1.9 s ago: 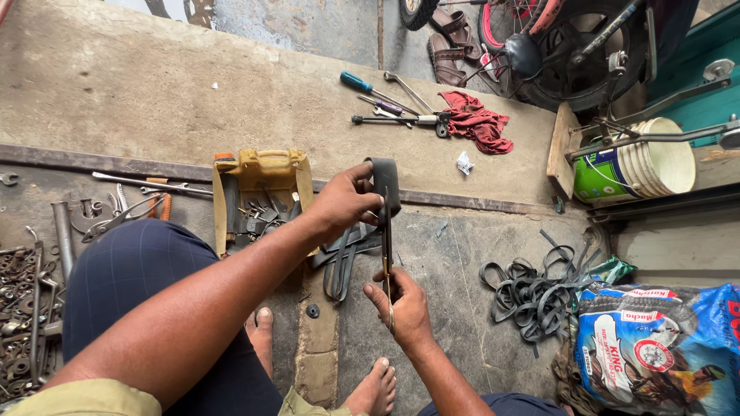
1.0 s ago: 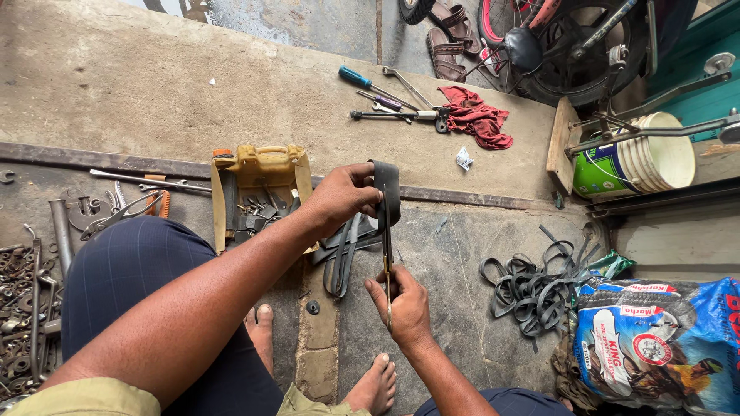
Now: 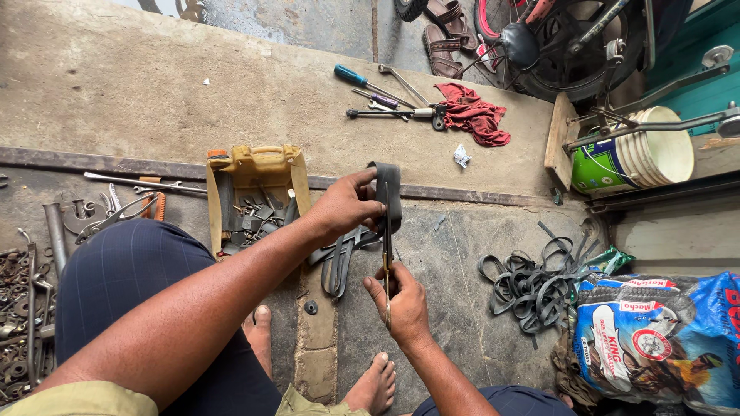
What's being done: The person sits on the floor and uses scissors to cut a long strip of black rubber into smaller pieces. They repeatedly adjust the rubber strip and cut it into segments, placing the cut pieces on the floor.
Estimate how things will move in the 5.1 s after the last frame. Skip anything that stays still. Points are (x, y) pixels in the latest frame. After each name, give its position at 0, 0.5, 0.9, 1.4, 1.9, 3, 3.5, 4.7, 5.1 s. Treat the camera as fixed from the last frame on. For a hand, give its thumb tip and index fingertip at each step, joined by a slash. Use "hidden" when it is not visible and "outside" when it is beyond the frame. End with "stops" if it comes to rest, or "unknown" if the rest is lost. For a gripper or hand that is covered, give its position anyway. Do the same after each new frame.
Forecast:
left hand: (383, 209)/(381, 171) (375, 200)/(382, 171) (377, 204)/(376, 171) (378, 202)/(382, 167) (383, 210)/(386, 169) (375, 195)/(378, 168) (378, 203)/(377, 172) (380, 207)/(392, 184) (378, 208)/(389, 189)

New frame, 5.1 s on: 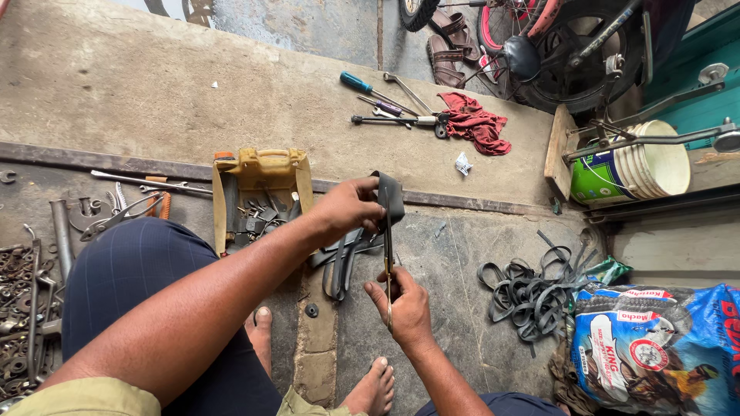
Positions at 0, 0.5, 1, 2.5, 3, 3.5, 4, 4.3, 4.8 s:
left hand: (381, 213)/(391, 194) (381, 201)/(390, 186) (378, 204)/(386, 185) (380, 210)/(388, 195) (379, 199)/(388, 187) (382, 203)/(389, 195) (384, 217)/(395, 201) (381, 203)/(391, 190) (378, 201)/(378, 192)

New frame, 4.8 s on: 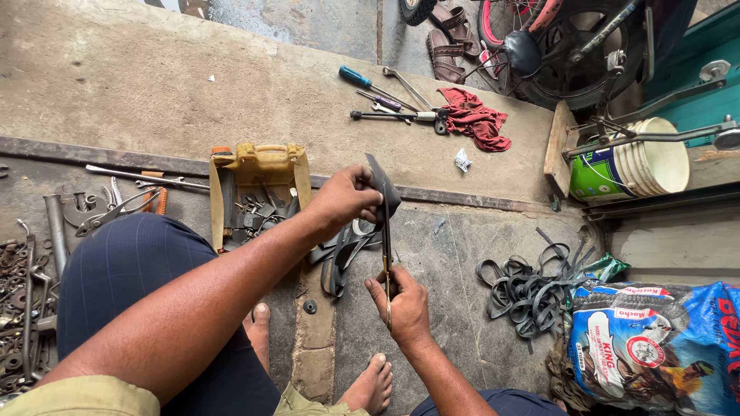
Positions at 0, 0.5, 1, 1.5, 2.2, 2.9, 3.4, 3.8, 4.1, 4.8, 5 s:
long wide black rubber strip: (387, 196) (393, 201) (391, 195) (386, 196) (388, 205) (386, 203) (350, 244) (349, 243) (348, 243) (344, 252) (343, 252)
left hand: (378, 198)/(378, 188) (386, 198)/(379, 202) (382, 198)/(386, 198) (380, 191)/(377, 193) (382, 191)/(380, 195) (380, 192)/(378, 194) (383, 204)/(383, 204) (381, 201)/(381, 202) (381, 198)/(379, 201) (381, 216)/(379, 220) (382, 214)/(378, 219)

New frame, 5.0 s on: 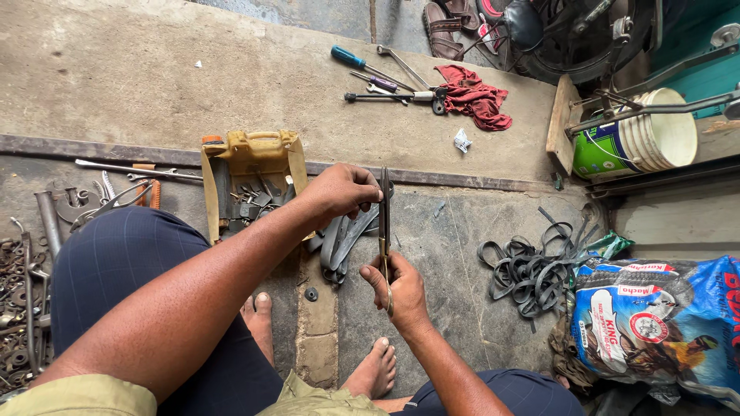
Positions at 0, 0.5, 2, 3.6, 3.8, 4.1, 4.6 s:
brass-handled scissors: (384, 243) (386, 242) (416, 292) stops
long wide black rubber strip: (341, 236) (340, 236) (370, 245) (370, 245) (370, 245) (370, 245) (374, 236)
narrow black rubber strip: hidden hidden (457, 270) hidden (633, 276) (650, 279) (553, 271)
left hand: (378, 196)/(374, 201) (382, 199)/(379, 205) (374, 182)/(362, 164) (395, 195)/(384, 198) (398, 207)/(388, 202) (389, 224)/(383, 217) (371, 231)/(365, 223)
right hand: (359, 268)/(373, 271) (361, 265)/(375, 270) (470, 232)/(454, 222) unknown

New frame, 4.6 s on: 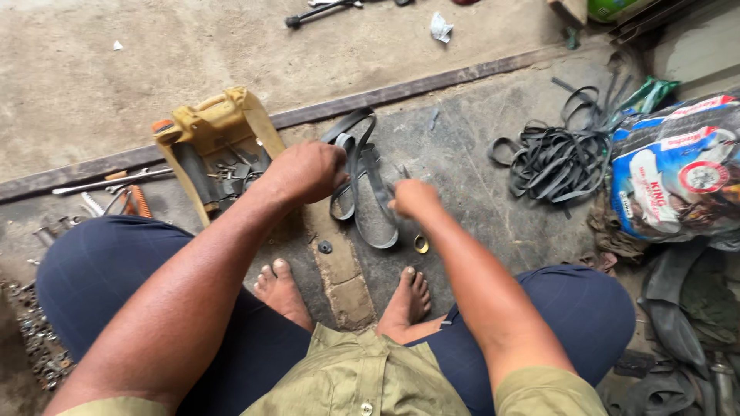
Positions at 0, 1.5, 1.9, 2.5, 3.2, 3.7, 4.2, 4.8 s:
brass-handled scissors: (417, 231) (417, 231) (417, 231) (417, 231) (417, 231) (417, 231) (431, 223) (412, 238)
long wide black rubber strip: (358, 179) (364, 158) (393, 152) (386, 134) (375, 187) (329, 162) (347, 147) (340, 163)
left hand: (343, 175)/(337, 168) (353, 190)/(358, 169) (396, 190)/(392, 169) (385, 218)/(394, 217) (375, 219)/(392, 204) (321, 188)/(321, 168) (322, 187)/(323, 171) (326, 194)/(325, 177)
right hand: (394, 204)/(402, 195) (374, 187)/(374, 186) (435, 153)/(423, 145) (475, 48)/outside (392, 227)/(390, 230) (428, 253)/(449, 224) (448, 232)/(451, 227) (404, 254)/(420, 244)

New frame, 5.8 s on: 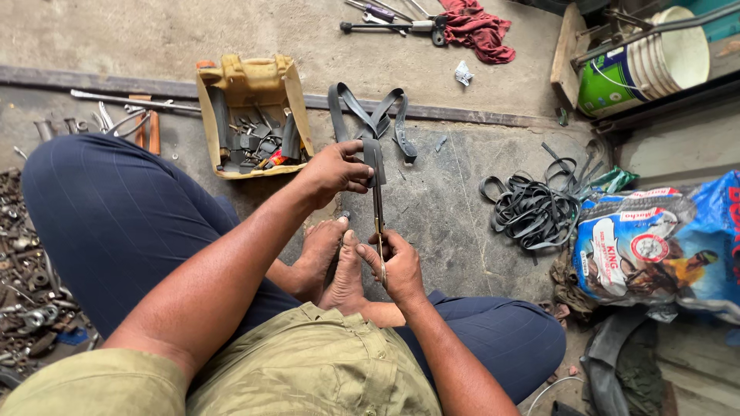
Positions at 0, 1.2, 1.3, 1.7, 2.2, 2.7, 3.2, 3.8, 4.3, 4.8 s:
brass-handled scissors: (379, 229) (378, 222) (380, 220) (385, 216) stops
long wide black rubber strip: (371, 146) (373, 144) (376, 138) (384, 134) stops
left hand: (370, 170)/(376, 153) (371, 169)/(379, 155) (374, 166)/(383, 151) (380, 161)/(390, 139) (381, 164)/(391, 139) stops
right hand: (356, 248)/(370, 245) (359, 243)/(370, 242) (361, 241)/(372, 239) (363, 238)/(377, 235) (363, 237)/(376, 234) (362, 237)/(375, 234) (367, 237)/(378, 238) stops

